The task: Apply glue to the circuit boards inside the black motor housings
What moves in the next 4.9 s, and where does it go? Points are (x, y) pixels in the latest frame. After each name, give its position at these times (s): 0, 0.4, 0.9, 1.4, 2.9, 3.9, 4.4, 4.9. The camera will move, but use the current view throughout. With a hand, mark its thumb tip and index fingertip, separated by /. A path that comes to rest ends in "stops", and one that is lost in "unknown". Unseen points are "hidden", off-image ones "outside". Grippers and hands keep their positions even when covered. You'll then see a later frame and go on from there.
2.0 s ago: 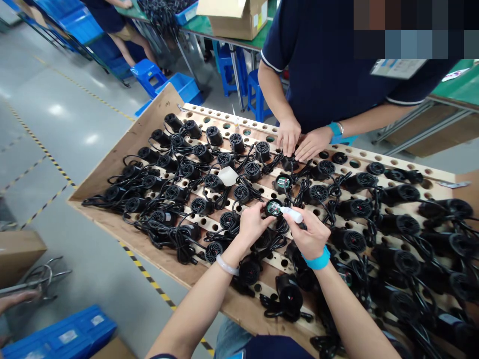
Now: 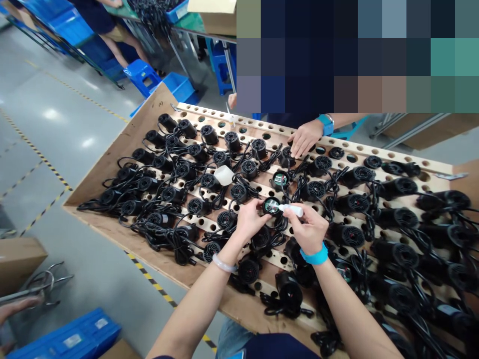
white glue bottle: (293, 210) (295, 211) (295, 210) (295, 210) (291, 201) (264, 192) stops
left hand: (269, 215)/(267, 205) (269, 215)/(266, 204) (269, 215)/(266, 204) (270, 215)/(266, 204) (253, 217)/(252, 215) (238, 238)/(242, 238) (253, 243)/(252, 244) (270, 223)/(266, 223)
right hand: (287, 210)/(289, 206) (288, 210)/(290, 206) (289, 209)/(289, 206) (289, 208)/(289, 207) (287, 207)/(289, 194) (261, 196)/(262, 190) (269, 252)/(267, 229) unknown

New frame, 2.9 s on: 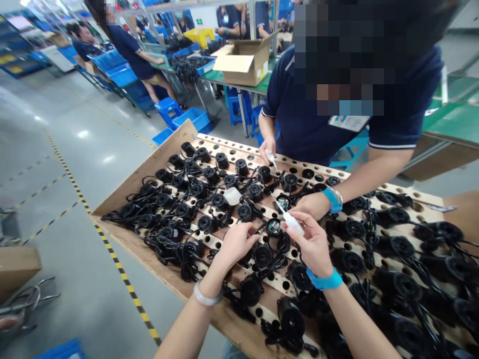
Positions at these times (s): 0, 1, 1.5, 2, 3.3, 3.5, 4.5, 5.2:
white glue bottle: (292, 222) (268, 214) stops
left hand: (258, 235)/(257, 234) (243, 256)/(246, 257) (258, 259)/(256, 261) (273, 243)/(269, 242) (263, 222)/(269, 224) stops
right hand: (288, 227)/(290, 215) (266, 217)/(266, 211) (272, 269)/(270, 247) unknown

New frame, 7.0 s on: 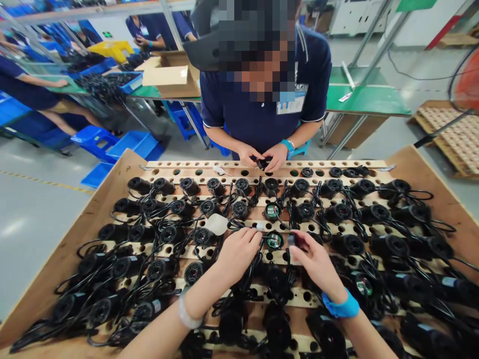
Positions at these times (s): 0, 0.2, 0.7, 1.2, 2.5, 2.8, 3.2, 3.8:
round black motor cap: (298, 241) (286, 239) (274, 239) (272, 238) (270, 241) (270, 240) (271, 240) (275, 243)
left hand: (254, 244)/(259, 239) (258, 243)/(262, 241) (259, 243)/(262, 237) (261, 243)/(264, 236) (265, 252)/(267, 242) (270, 242)/(270, 238) stops
right hand: (291, 247)/(290, 234) (282, 247)/(281, 230) (275, 246)/(272, 230) (274, 245)/(270, 230) (275, 244)/(275, 230) (277, 244)/(275, 231) (276, 245)/(274, 231) (273, 236)/(274, 237)

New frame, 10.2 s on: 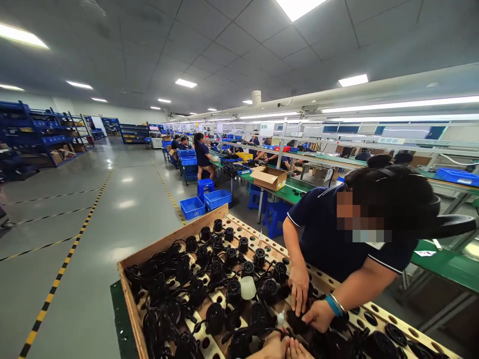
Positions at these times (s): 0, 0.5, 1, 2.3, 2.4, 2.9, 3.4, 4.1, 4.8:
white glue bottle: (281, 318) (281, 318) (281, 318) (281, 318) (281, 318) (281, 318) (281, 318) outside outside
round black motor cap: hidden hidden hidden hidden hidden hidden (264, 355) (254, 333) hidden

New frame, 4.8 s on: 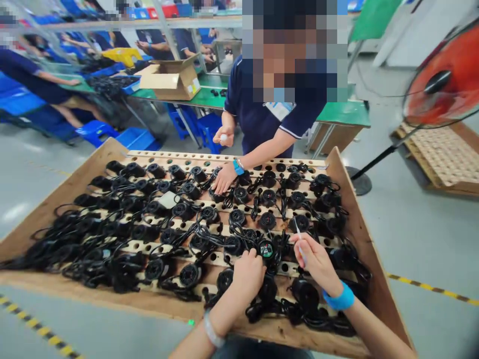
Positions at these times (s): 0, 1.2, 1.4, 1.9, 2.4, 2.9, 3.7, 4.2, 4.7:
white glue bottle: (302, 247) (301, 245) (297, 245) (297, 238) (289, 238) (283, 237) stops
left hand: (261, 266)/(258, 267) (262, 260)/(254, 251) (262, 266)/(262, 263) (264, 279)/(264, 264) (266, 286)/(266, 261) stops
right hand: (298, 240)/(289, 242) (302, 242)/(297, 241) (298, 237)/(295, 236) (294, 239)/(291, 233) (281, 241)/(284, 236) (275, 242)/(277, 234) stops

